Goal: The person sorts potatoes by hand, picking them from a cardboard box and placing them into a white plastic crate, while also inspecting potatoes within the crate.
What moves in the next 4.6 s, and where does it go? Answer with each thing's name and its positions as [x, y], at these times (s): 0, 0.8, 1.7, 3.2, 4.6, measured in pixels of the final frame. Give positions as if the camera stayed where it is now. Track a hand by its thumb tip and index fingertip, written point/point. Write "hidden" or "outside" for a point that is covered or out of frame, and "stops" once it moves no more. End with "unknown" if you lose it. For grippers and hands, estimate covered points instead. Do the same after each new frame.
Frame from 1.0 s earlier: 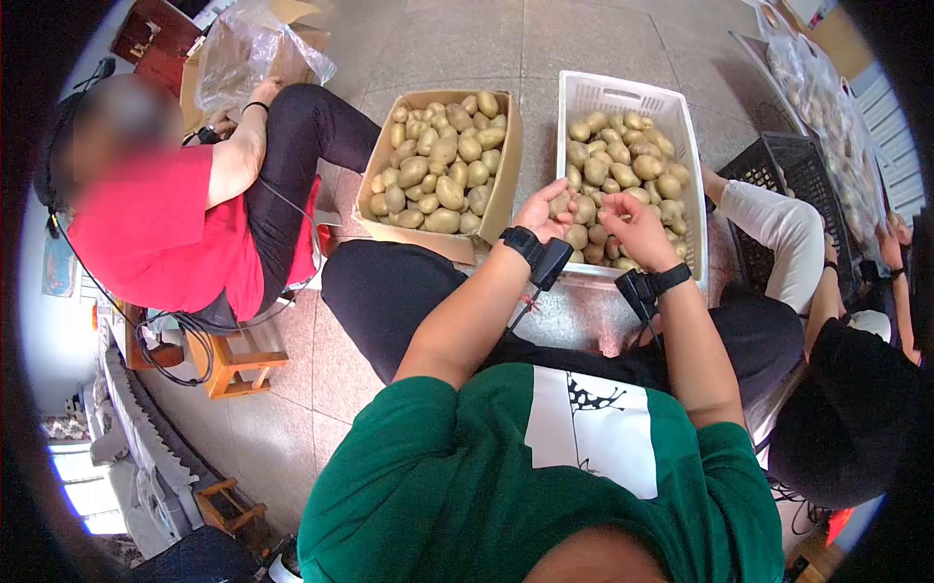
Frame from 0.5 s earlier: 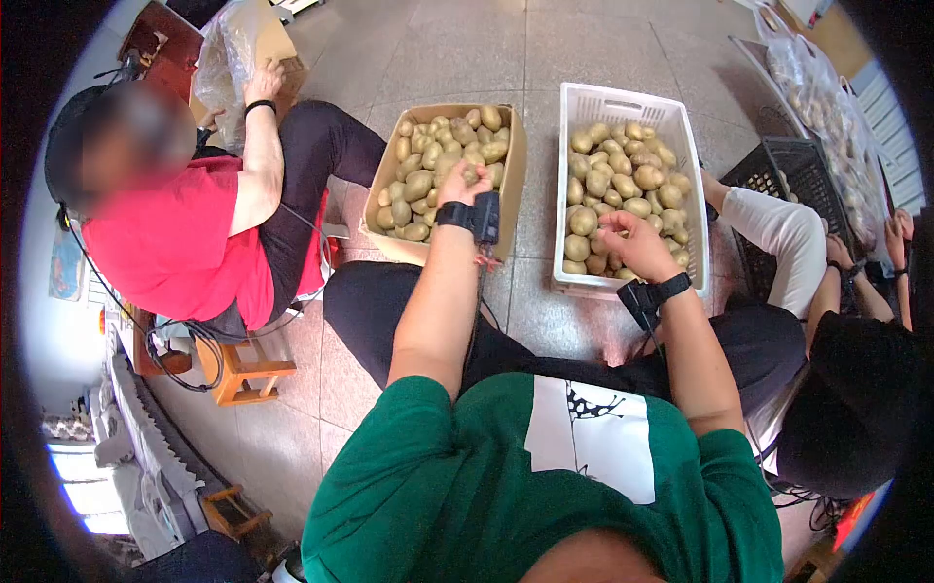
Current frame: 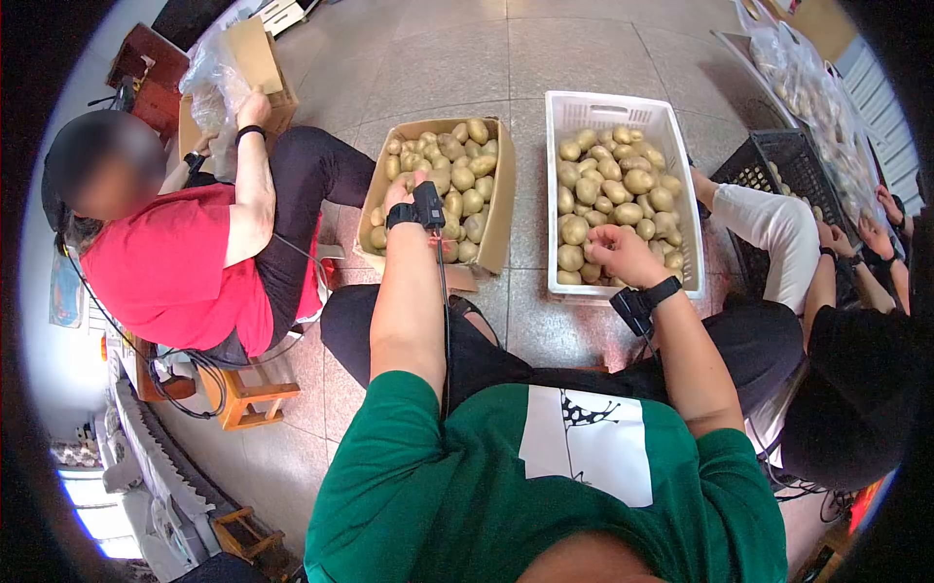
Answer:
small yellow-brown potato: hidden hidden [615, 268] [615, 240] [461, 237]
left hand: [415, 174]/[418, 174] [450, 179]/[453, 177] [548, 206]/[551, 202] [581, 227]/[588, 226] [468, 231]/[479, 233]
right hand: [592, 251]/[594, 244] [589, 253]/[592, 248] [611, 253]/[617, 242] [626, 238]/[623, 233] [608, 255]/[611, 249]

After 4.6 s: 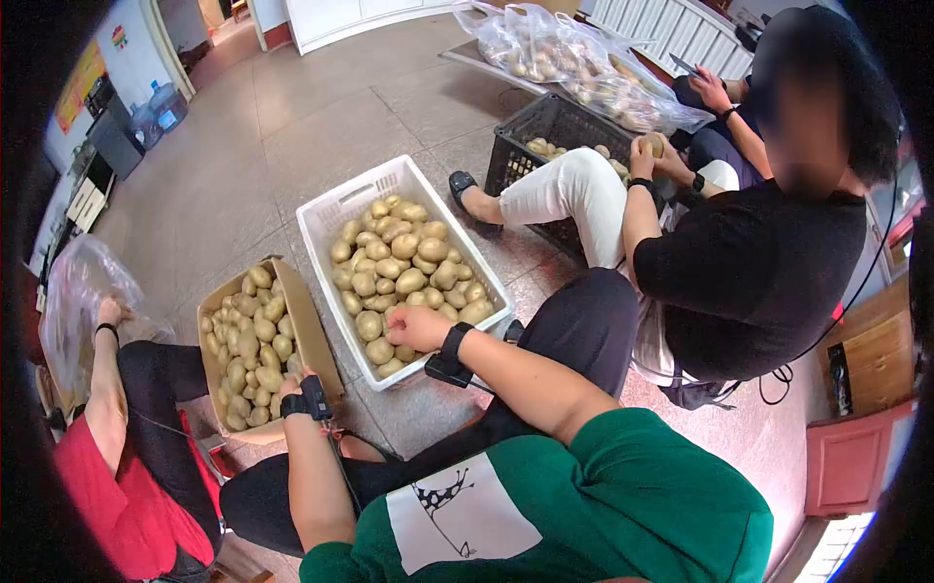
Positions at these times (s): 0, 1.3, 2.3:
left hand: [293, 374]/[302, 370] [350, 330]/[361, 322] [354, 331]/[363, 323]
right hand: [392, 337]/[395, 329] [449, 296]/[454, 283] [428, 330]/[435, 321]

